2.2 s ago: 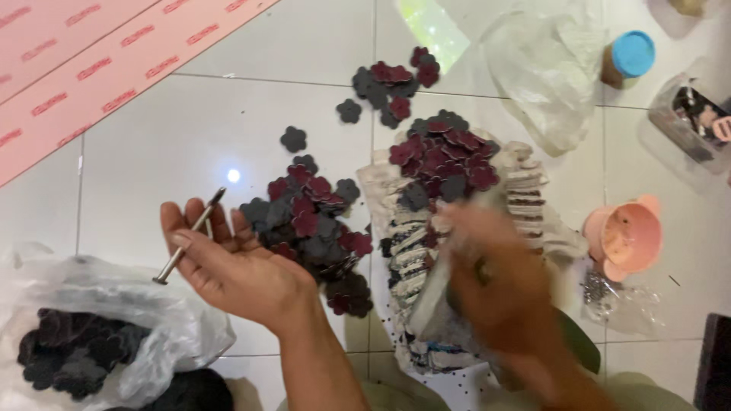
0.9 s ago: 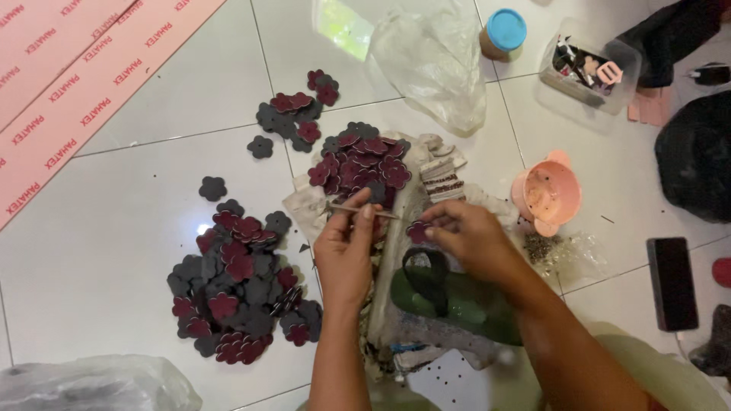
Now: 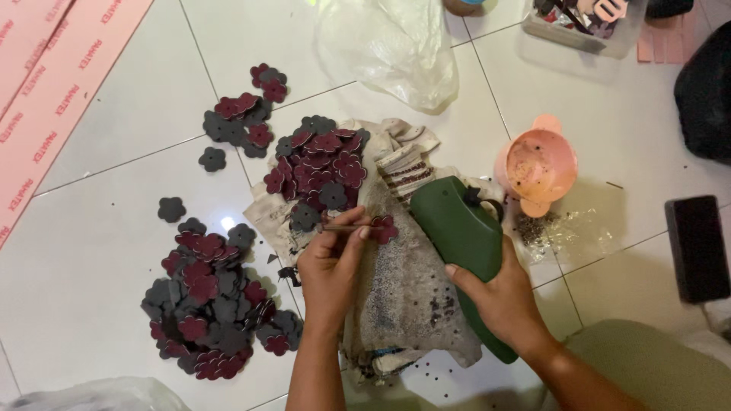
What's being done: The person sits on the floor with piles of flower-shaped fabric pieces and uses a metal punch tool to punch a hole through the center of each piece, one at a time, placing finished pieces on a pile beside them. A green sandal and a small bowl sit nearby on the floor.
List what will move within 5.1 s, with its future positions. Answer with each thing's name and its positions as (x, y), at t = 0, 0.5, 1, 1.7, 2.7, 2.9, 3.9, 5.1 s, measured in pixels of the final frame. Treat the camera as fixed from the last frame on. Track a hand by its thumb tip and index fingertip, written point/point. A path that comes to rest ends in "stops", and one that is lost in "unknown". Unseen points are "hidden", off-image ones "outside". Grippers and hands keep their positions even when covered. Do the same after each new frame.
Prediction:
metal punch tool: (348, 228) (352, 224) (356, 225) (392, 226) hidden hidden hidden (313, 245)
green shoe last with black loop: (468, 253) (469, 247) (468, 246) (466, 248) (408, 280) (416, 276) (409, 266) (411, 316)
maroon and gray flower piece: (384, 229) (384, 229) (384, 229) hidden hidden hidden hidden (403, 219)
left hand: (361, 232)/(362, 220) (369, 229)/(367, 210) (373, 230)/(370, 211) (384, 236)/(393, 212) (365, 254)/(365, 237) (367, 252)/(368, 236) (370, 245)/(370, 236) (341, 242)/(336, 232)
right hand: (454, 270)/(482, 229) (454, 265)/(485, 232) (453, 265)/(484, 228) (446, 273)/(484, 239) (405, 324)/(442, 248) (418, 326)/(450, 248) (415, 318)/(445, 233) (373, 235)/(380, 197)

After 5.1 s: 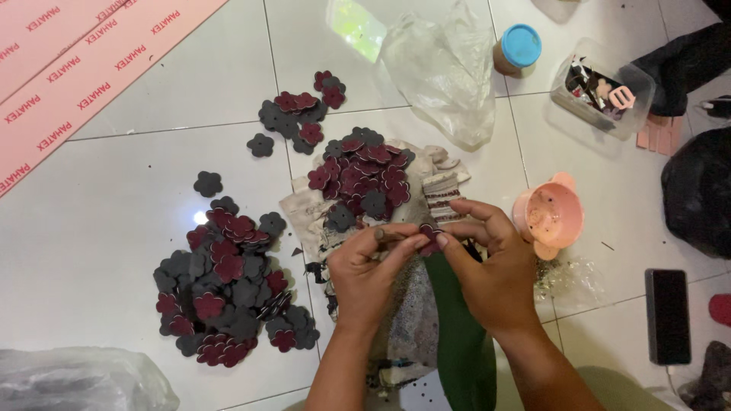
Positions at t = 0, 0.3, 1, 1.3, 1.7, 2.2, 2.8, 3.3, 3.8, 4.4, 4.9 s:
metal punch tool: (386, 237) (320, 224) (46, 336) (52, 322) (209, 233) (342, 242) hidden hidden hidden (402, 241) (394, 245)
green shoe last with black loop: (463, 325) (463, 325) (463, 325) (463, 325) (463, 325) (463, 325) (463, 325) (478, 305) (497, 296) (499, 292) (498, 288)
maroon and gray flower piece: (429, 239) (423, 237) (421, 119) stops
maroon and gray flower piece: hidden hidden hidden (279, 276) (365, 235) (386, 236) (417, 237) stops
maroon and gray flower piece: hidden hidden hidden hidden (350, 244) (371, 241) (373, 226) (395, 242) (417, 257) (421, 265) (421, 265)
left hand: (413, 239)/(411, 229) (331, 217)/(329, 210) (18, 343)/(21, 316) (25, 325)/(32, 300) (206, 225)/(217, 207) (351, 240)/(358, 235) (357, 235)/(358, 224) (409, 261)/(417, 243) (412, 276)/(418, 267) (419, 250)/(418, 240) (400, 248)/(403, 238)
right hand: (443, 239)/(454, 206) (437, 240)/(447, 207) (273, 286)/(273, 262) (274, 281)/(270, 255) (367, 242)/(358, 224) (392, 240)/(388, 228) (422, 224)/(416, 200) (466, 352)/(496, 292) (484, 333)/(501, 294) (482, 330)/(510, 284) (481, 327)/(507, 289)

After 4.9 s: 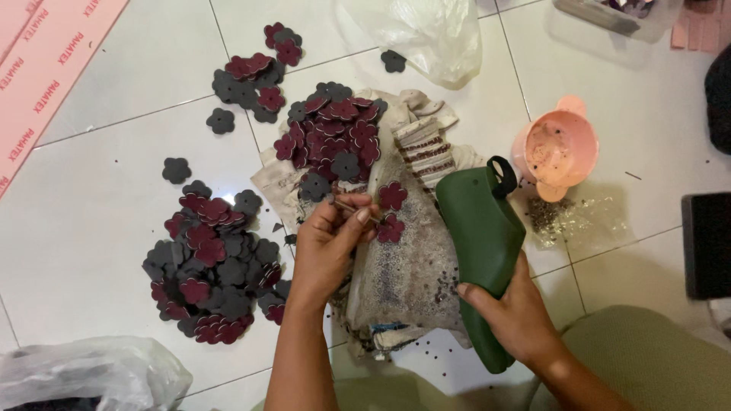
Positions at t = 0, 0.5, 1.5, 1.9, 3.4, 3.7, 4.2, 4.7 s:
metal punch tool: (356, 211) (355, 211) (397, 234) hidden (382, 242) (376, 241) (329, 214) (347, 200)
green shoe last with black loop: (483, 243) (482, 244) (577, 270) (427, 286) (619, 339) (448, 283) (426, 295) (473, 271)
left hand: (363, 214)/(367, 202) (365, 215)/(372, 204) (381, 251)/(390, 230) (373, 259)/(380, 250) (373, 256)/(378, 238) (369, 251)/(375, 236) (329, 210)/(342, 212) (361, 205)/(367, 193)
right hand: (465, 287)/(497, 242) (464, 287)/(496, 239) (501, 340)/(559, 259) (428, 351)/(473, 258) (497, 387)/(578, 271) (445, 352)/(476, 264) (436, 352)/(466, 274) (462, 322)/(487, 262)

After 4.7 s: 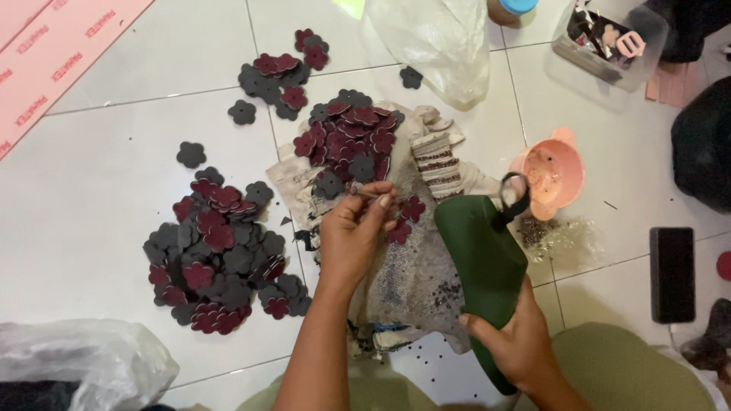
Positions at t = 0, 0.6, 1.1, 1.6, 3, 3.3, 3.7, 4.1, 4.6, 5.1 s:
metal punch tool: (371, 194) (391, 198) (436, 202) (439, 200) hidden (430, 200) (421, 197) (342, 170) (276, 171) (239, 169)
green shoe last with black loop: (484, 268) (479, 267) (478, 266) hidden (480, 241) (617, 270) (478, 247) (466, 254) (409, 309) (408, 306)
maroon and gray flower piece: (399, 231) (399, 231) (399, 231) (399, 231) (399, 231) (399, 231) (399, 231) (399, 231) (399, 231) (423, 239)
left hand: (384, 200)/(390, 190) (400, 203)/(404, 191) (417, 219)/(437, 188) (412, 220)/(432, 193) (405, 220)/(420, 195) (409, 219)/(418, 203) (415, 210)/(417, 193) (351, 173)/(361, 165) (286, 168)/(293, 159) (248, 165)/(253, 154)
right hand: (469, 318)/(493, 263) (468, 311)/(495, 260) (467, 310)/(499, 257) (559, 329)/(669, 242) (454, 302)/(492, 224) (468, 306)/(520, 215) (476, 306)/(516, 228) (461, 307)/(499, 239) (429, 356)/(412, 266) (409, 248)/(413, 235)

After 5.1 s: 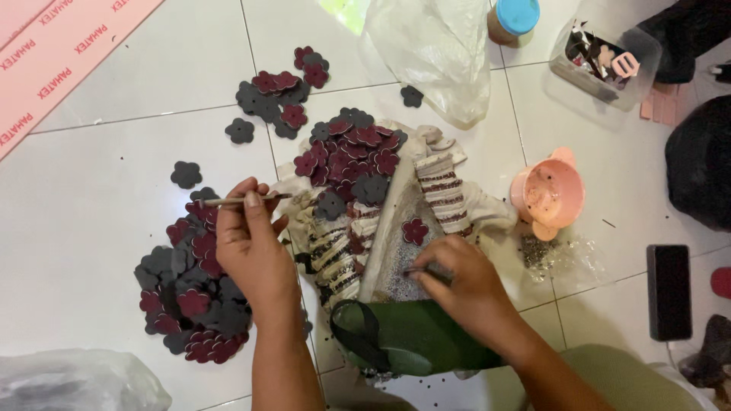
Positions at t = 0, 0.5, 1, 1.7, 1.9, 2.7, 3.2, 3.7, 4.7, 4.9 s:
metal punch tool: (240, 200) (84, 255) outside outside (2, 312) (65, 265) (78, 259) (82, 254) (92, 249) (94, 248)
maroon and gray flower piece: (415, 231) (411, 238) (287, 220) hidden hidden hidden hidden hidden hidden hidden
maroon and gray flower piece: (432, 272) (414, 242) (287, 224) hidden hidden hidden hidden hidden hidden hidden
maroon and gray flower piece: hidden hidden hidden (241, 233) (261, 244) (327, 237) (410, 222) (408, 241) stops
maroon and gray flower piece: hidden hidden hidden hidden hidden (243, 255) (251, 253) (260, 256) (280, 253) (283, 249)
left hand: (250, 197)/(254, 183) (91, 243)/(93, 225) outside outside outside (67, 259)/(72, 236) (81, 252)/(87, 229) (82, 248)/(88, 225) (90, 243)/(96, 221) (94, 243)/(99, 222)
right hand: (415, 279)/(420, 264) (408, 249)/(418, 234) (284, 239)/(278, 214) (207, 256)/(194, 239) (235, 267)/(233, 253) (295, 254)/(290, 238) (395, 225)/(397, 203) (281, 259)/(278, 241) (293, 267)/(277, 243) (290, 267)/(272, 232)

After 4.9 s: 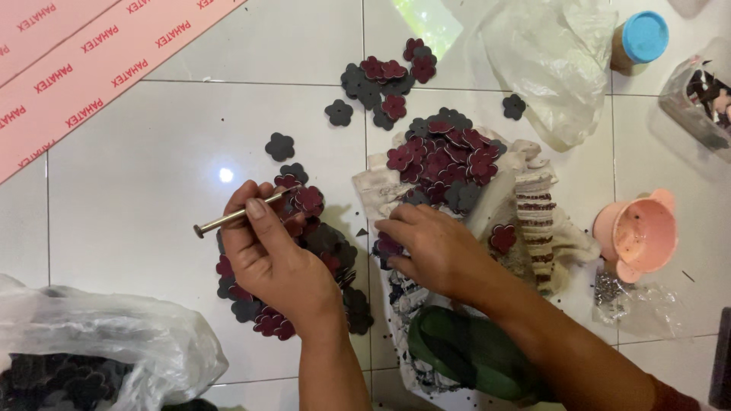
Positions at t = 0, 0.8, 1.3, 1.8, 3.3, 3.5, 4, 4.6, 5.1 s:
metal punch tool: (246, 211) (412, 223) (410, 208) hidden outside outside (730, 255) (533, 287) (519, 296)
green shoe last with black loop: (482, 356) (482, 356) (482, 356) (482, 356) outside outside outside outside (618, 277)
maroon and gray flower piece: (388, 243) (438, 233) (512, 236) (504, 236) stops
maroon and gray flower piece: hidden (437, 237) (518, 233) (517, 270) stops
left hand: (250, 206)/(251, 185) (421, 229)/(429, 229) (420, 215)/(413, 207) (427, 248)/(415, 234) outside outside outside/(720, 246) (538, 293)/(522, 270) (529, 297)/(518, 279)
right hand: (394, 262)/(381, 224) (456, 235)/(457, 218) (551, 244)/(551, 231) (564, 308)/(568, 285) outside outside outside outside (694, 347)/(659, 315)

